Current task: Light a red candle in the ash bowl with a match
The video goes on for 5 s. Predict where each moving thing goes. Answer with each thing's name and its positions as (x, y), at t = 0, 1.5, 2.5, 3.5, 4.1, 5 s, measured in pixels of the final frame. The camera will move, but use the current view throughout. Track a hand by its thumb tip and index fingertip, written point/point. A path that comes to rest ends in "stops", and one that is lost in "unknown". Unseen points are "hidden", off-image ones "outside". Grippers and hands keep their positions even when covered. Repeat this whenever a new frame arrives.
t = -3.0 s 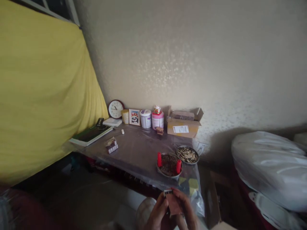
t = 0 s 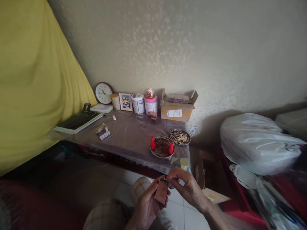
small brown matchbox: (162, 191) (167, 181) (165, 181) (166, 179) (174, 178) (172, 180)
wooden match: hidden hidden hidden (174, 176) (183, 175) (196, 157)
left hand: (157, 182)/(163, 180) (160, 185)/(161, 173) (162, 184)/(163, 175) (163, 180)/(165, 175) (171, 178)/(171, 175) (171, 179)/(167, 178)
right hand: (169, 178)/(169, 183) (169, 191)/(170, 174) (182, 182)/(179, 176) (180, 180)/(176, 180) (191, 183)/(188, 182) (201, 161)/(199, 161)

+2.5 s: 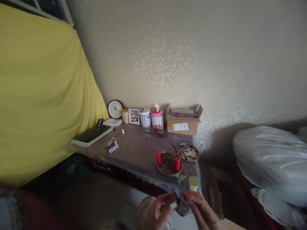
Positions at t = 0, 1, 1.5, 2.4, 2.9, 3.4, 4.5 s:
small brown matchbox: (171, 203) (172, 199) (180, 199) (179, 201) (180, 206) (179, 206) (174, 204)
wooden match: hidden (180, 197) (190, 196) (203, 175) (201, 170) (190, 164) (182, 160)
left hand: (168, 205)/(169, 196) (169, 200)/(171, 194) (177, 198)/(177, 196) (177, 200)/(174, 199) (177, 206)/(175, 204) (175, 206)/(173, 205) (171, 204)/(169, 203)
right hand: (189, 205)/(187, 198) (187, 201)/(183, 201) (199, 206)/(195, 204) (210, 180)/(207, 181) (206, 174)/(204, 176) (196, 167)/(193, 167) (187, 163)/(186, 163)

